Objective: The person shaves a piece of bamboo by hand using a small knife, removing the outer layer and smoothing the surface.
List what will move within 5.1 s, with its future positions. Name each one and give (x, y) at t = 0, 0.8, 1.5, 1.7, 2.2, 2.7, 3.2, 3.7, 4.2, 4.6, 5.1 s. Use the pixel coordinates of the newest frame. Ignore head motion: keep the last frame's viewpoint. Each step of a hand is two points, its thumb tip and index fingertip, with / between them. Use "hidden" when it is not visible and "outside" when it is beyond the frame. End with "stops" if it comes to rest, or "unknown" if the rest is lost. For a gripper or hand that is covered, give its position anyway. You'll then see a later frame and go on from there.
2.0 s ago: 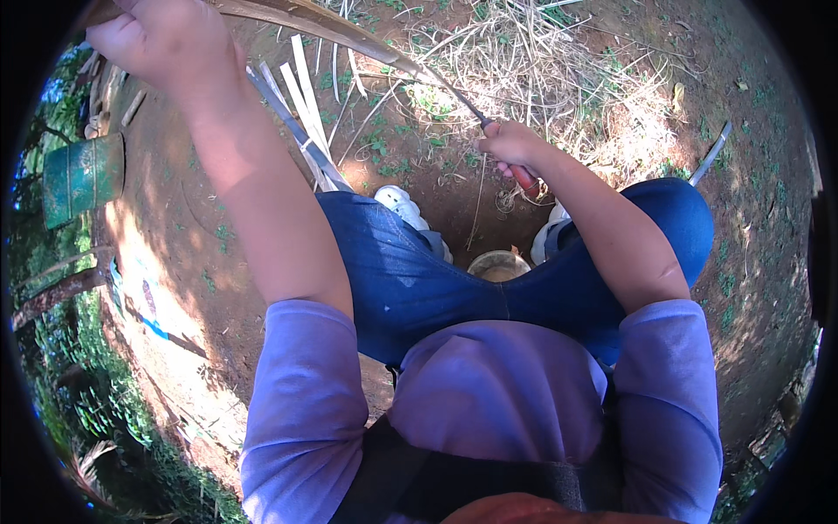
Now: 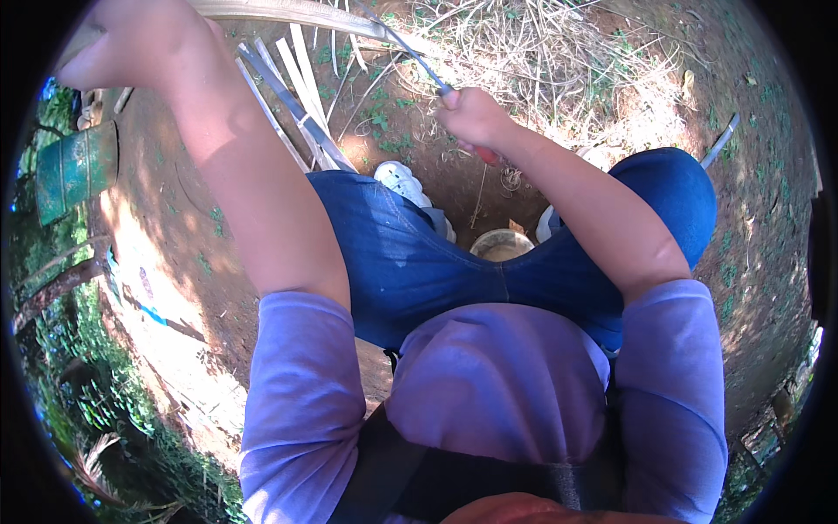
long split bamboo strip: hidden (271, 24) (266, 22) (259, 26) (255, 2) outside hidden hidden hidden outside outside
knife with curved red wooden handle: (445, 92) (488, 102) (472, 100) (450, 93) (494, 76) outside hidden hidden outside outside (502, 65)
right hand: (429, 109)/(449, 117) (487, 114)/(492, 124) (464, 123)/(477, 129) (437, 112)/(455, 125) (472, 87)/(489, 102) outside outside outside outside outside (494, 68)/(499, 78)

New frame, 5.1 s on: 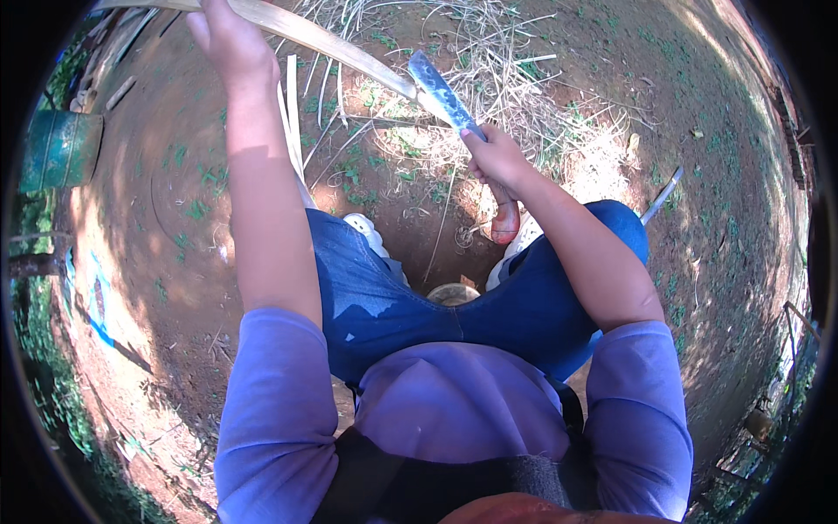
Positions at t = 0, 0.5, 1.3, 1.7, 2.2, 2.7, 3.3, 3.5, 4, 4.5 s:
long split bamboo strip: (299, 29) (275, 42) (297, 37) (297, 33) (287, 33) (294, 29) (288, 20) (283, 7) outside (280, 10)
knife with curved red wooden handle: (471, 131) (466, 143) (455, 147) (435, 142) (482, 131) (454, 150) (430, 145) (427, 126) (471, 87) (460, 141)
left hand: outside (221, 1)/(205, 9) outside outside outside outside outside outside (186, 3)/outside (175, 8)/outside
right hand: (465, 133)/(467, 143) (458, 142)/(466, 160) (442, 144)/(450, 165) (418, 138)/(423, 161) (467, 124)/(469, 142) (441, 144)/(448, 165) (410, 138)/(421, 163) (408, 125)/(415, 152) (455, 82)/(448, 104) (457, 141)/(451, 142)

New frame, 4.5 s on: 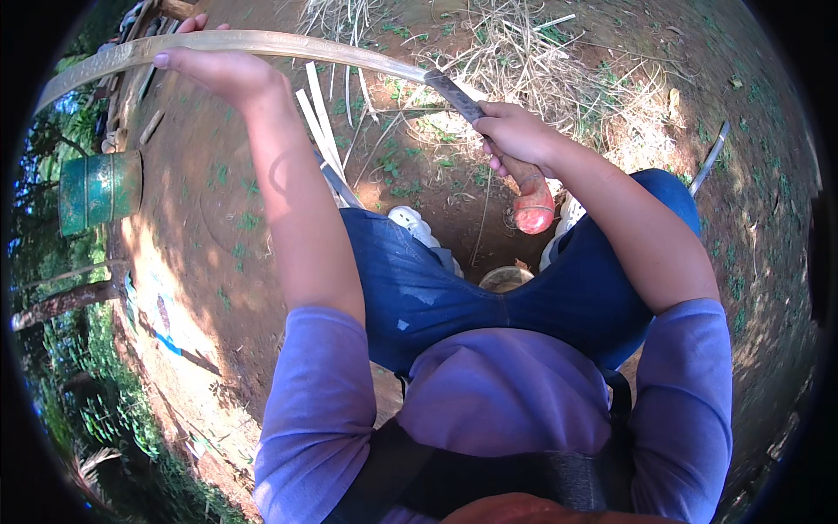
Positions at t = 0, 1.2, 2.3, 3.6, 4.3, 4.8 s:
long split bamboo strip: (255, 42) (240, 44) (255, 23) (258, 19) (260, 11) (257, 11)
knife with curved red wooden handle: (482, 123) (492, 119) (466, 149) (477, 145) (474, 143) (494, 139)
left hand: (152, 76)/(198, 19) (149, 85)/(196, 15) (159, 65)/outside (163, 88)/(184, 17) (175, 54)/outside (163, 60)/outside
right hand: (477, 125)/(473, 126) (474, 110)/(464, 77) (449, 147)/(434, 95) (466, 147)/(447, 96) (457, 148)/(437, 86) (480, 146)/(462, 96)

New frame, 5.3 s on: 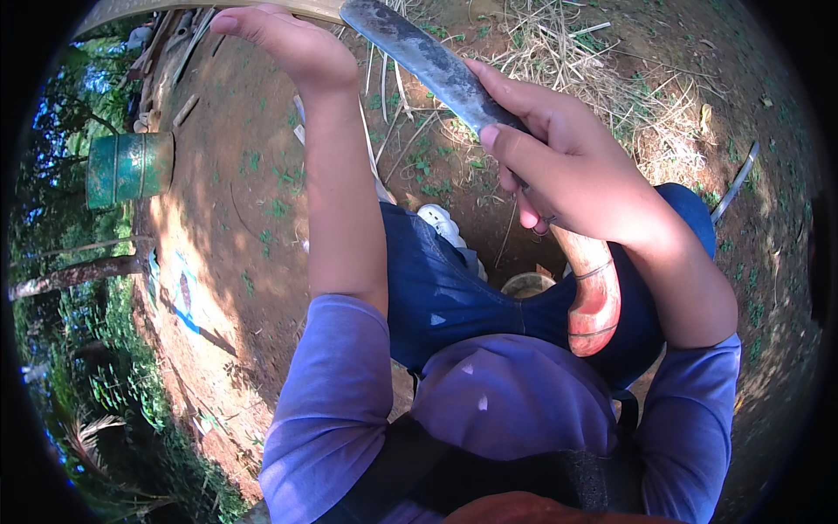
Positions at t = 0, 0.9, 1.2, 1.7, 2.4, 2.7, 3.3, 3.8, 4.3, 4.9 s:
long split bamboo strip: (299, 4) (331, 24) (353, 33) (370, 33) (368, 34) (368, 32) (366, 28) (358, 26) (363, 23) (309, 24)
knife with curved red wooden handle: (508, 135) (542, 101) (512, 108) (498, 110) (492, 99) (489, 99) (492, 86) (490, 94) (490, 99) (546, 112)
left hand: (201, 52)/outside (185, 41)/outside (189, 33)/outside (190, 26)/outside (192, 28)/outside (195, 22)/outside (195, 21)/outside (196, 24)/outside (198, 20)/outside (200, 57)/outside
right hand: (487, 133)/(463, 67) (529, 110)/(514, 67) (509, 122)/(487, 82) (485, 124)/(462, 81) (483, 103)/(466, 69) (482, 101)/(465, 71) (479, 96)/(462, 64) (477, 105)/(462, 79) (477, 108)/(461, 80) (526, 61)/(521, 94)

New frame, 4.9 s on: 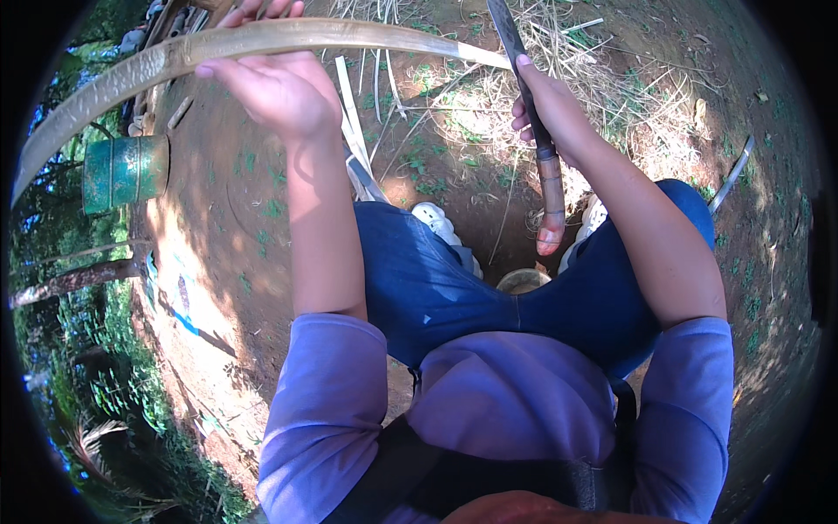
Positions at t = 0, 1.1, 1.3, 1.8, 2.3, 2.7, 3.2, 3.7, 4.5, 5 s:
long split bamboo strip: (295, 34) (361, 239) (388, 237) (407, 246) (416, 249) (439, 247) (419, 207) (491, 232) (511, 239) (501, 241)
knife with curved red wooden handle: (534, 111) (533, 149) (559, 142) (578, 155) (593, 167) (610, 157) (564, 105) (577, 136) (619, 173) (593, 142)
left hand: (188, 73)/(228, 11) (275, 441)/(282, 348) (317, 464)/(303, 361) (355, 485)/(335, 376) (361, 482)/(346, 380) (388, 488)/(369, 383) (384, 510)/(329, 384) (528, 359)/(476, 301) (548, 324)/(499, 302) (528, 270)/(485, 299)
right hand: (514, 61)/(509, 94) (472, 133)/(491, 131) (490, 137)/(497, 129) (498, 150)/(504, 142) (509, 161)/(521, 156) (521, 150)/(533, 146) (475, 77)/(484, 69) (499, 116)/(507, 116) (524, 161)/(527, 152) (502, 130)/(504, 121)

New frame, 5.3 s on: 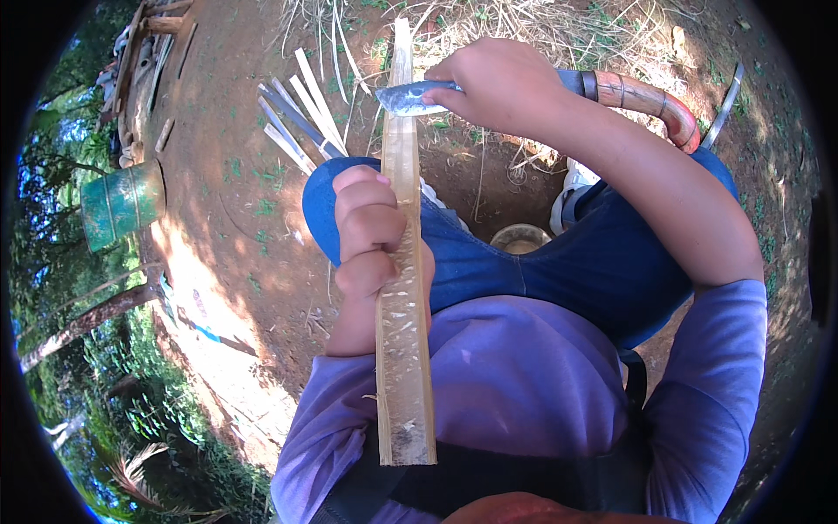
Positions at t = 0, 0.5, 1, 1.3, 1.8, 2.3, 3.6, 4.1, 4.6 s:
long split bamboo strip: (402, 190) (388, 186) (373, 203) (370, 205) (359, 204) (360, 204) (192, 51) (235, 12) (239, 1)
knife with curved red wooden handle: (543, 85) (554, 102) (562, 129) (540, 136) (535, 127) (541, 120) outside outside outside
left hand: (447, 217)/(394, 253) (441, 265)/(373, 256) (377, 268)/(341, 242) (364, 249)/(340, 236) (364, 255)/(333, 235) (369, 252)/(332, 234) unknown
right hand: (438, 97)/(440, 85) (437, 122)/(447, 115) (437, 169)/(447, 147) (434, 160)/(432, 149) (425, 161)/(423, 149) (429, 145)/(439, 135) unknown

